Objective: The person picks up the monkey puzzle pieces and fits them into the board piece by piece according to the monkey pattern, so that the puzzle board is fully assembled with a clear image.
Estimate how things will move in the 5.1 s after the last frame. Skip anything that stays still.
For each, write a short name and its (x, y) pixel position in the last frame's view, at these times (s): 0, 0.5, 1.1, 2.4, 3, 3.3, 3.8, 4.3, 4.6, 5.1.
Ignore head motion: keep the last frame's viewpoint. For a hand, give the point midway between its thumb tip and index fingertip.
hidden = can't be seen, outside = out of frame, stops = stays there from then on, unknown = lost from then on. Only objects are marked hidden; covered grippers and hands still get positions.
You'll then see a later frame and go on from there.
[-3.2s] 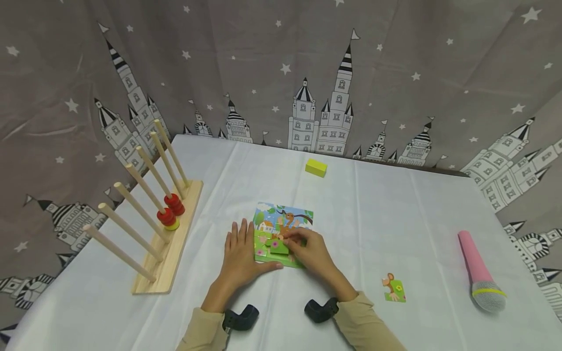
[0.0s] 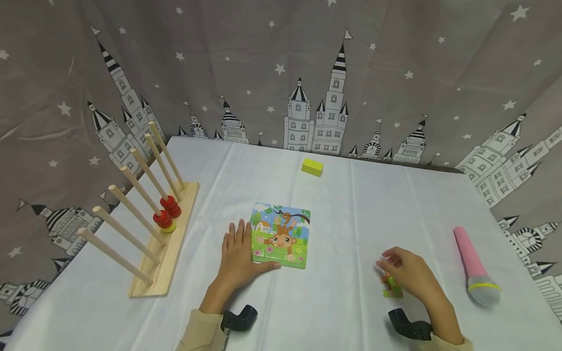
green puzzle piece with monkey arm and yellow flower: (392, 286) (390, 283) (392, 286) (387, 287) (372, 284) (353, 275) (318, 252) (295, 240) (295, 240) (296, 248)
right hand: (368, 259) (379, 277) (378, 284) (375, 285) (363, 283) (346, 275) (310, 251) (288, 237) (287, 238) (289, 244)

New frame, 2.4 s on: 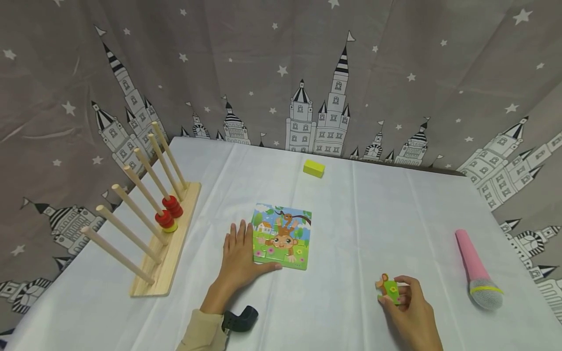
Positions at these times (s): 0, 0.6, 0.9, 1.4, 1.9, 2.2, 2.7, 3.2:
green puzzle piece with monkey arm and yellow flower: (388, 289) (373, 285) (355, 276) (320, 253) (297, 241) (296, 240) (297, 249) (295, 253)
right hand: (377, 286) (364, 285) (347, 276) (312, 252) (289, 238) (288, 239) (290, 245) (288, 248)

